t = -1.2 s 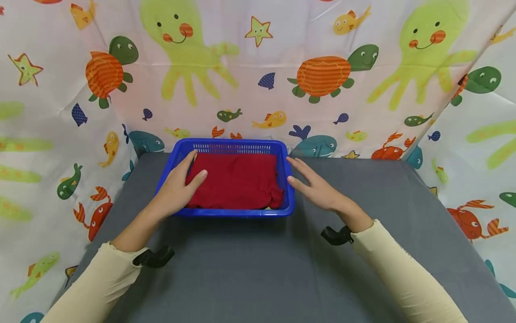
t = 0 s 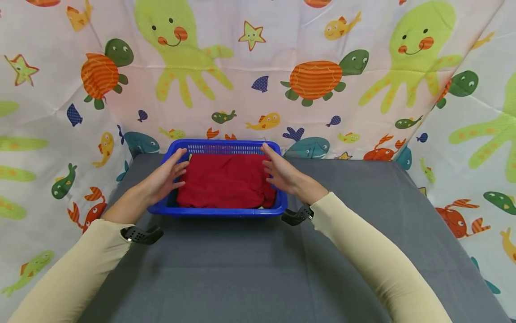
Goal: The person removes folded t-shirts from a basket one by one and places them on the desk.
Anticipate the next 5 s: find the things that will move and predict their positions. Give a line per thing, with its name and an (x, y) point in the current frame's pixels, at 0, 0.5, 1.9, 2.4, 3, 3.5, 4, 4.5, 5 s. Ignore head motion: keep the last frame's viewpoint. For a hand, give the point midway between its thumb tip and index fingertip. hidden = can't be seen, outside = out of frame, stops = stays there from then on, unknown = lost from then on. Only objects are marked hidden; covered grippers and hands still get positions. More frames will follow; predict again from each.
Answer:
left hand: (189, 149) (191, 154) (202, 167) (200, 167) (202, 161) (201, 164) (201, 168) unknown
right hand: (264, 146) (261, 153) (253, 178) (253, 175) (254, 170) (250, 163) (256, 167) (253, 160) (245, 164)

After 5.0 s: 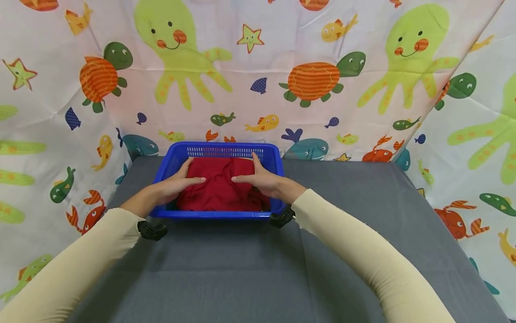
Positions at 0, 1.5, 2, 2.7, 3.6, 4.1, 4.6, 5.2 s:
folded red t-shirt: (220, 184) (222, 186) (223, 181) (230, 166) (264, 169) (281, 166) (300, 167) (318, 170)
left hand: (202, 167) (204, 176) (202, 169) (205, 152) (237, 154) (255, 150) (276, 152) (294, 155)
right hand: (246, 164) (244, 174) (250, 165) (261, 148) (292, 147) (308, 147) (325, 149) (338, 151)

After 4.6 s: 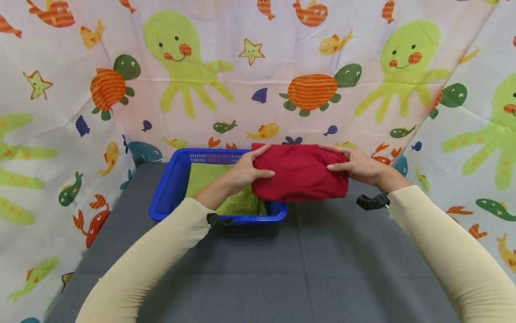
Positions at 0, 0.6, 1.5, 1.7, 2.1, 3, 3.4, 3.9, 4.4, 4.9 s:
folded red t-shirt: (299, 172) (316, 175) (331, 183) (333, 182) (332, 179) (332, 182) (331, 183) (330, 186) (330, 190) (330, 192)
left hand: (276, 158) (293, 161) (309, 170) stops
right hand: (323, 155) (336, 157) (352, 163) (353, 164) (351, 166) (350, 166) (349, 164) (349, 165) (350, 170) (356, 173)

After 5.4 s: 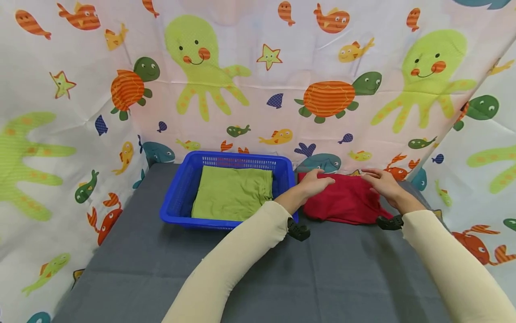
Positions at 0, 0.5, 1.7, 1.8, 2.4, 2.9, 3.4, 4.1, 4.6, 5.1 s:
left hand: (329, 175) (319, 180) (275, 184) (272, 184) (247, 185) (222, 181) (209, 179) (212, 183) (210, 184) (207, 180)
right hand: (361, 171) (343, 173) (317, 183) (313, 184) (289, 186) (273, 179) (266, 181) stops

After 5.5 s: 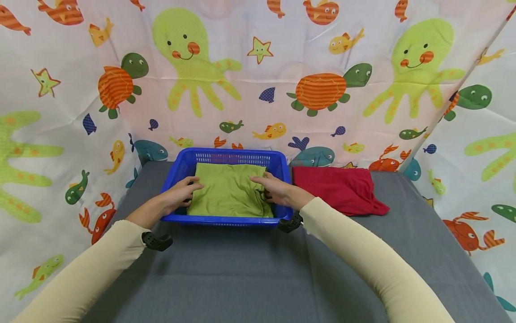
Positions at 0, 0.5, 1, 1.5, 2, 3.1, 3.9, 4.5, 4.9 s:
folded lime green t-shirt: (230, 190) (230, 189) (229, 190) (228, 190) (228, 194) (229, 194) (234, 183) (243, 183) (246, 187)
right hand: (260, 175) (262, 173) (257, 171) (249, 173) (242, 187) (253, 180) (263, 162) (266, 165) (265, 171)

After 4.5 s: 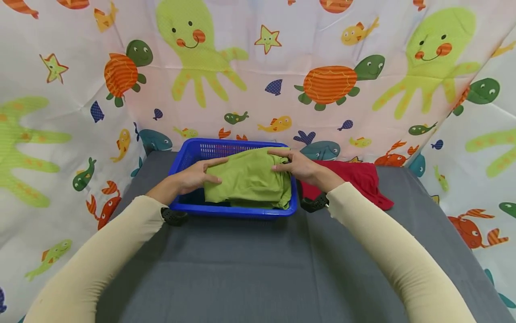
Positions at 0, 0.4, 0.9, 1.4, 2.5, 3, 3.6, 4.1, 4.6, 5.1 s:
folded lime green t-shirt: (248, 178) (251, 182) (252, 183) (253, 183) (251, 172) (270, 176) (295, 181) (317, 190) (337, 195) (354, 204)
left hand: (228, 169) (237, 180) (242, 178) (247, 177) (231, 154) (248, 157) (273, 162) (294, 168) (312, 175) (331, 184)
right hand: (271, 160) (270, 165) (270, 167) (271, 167) (278, 153) (297, 157) (322, 163) (344, 172) (362, 176) (379, 184)

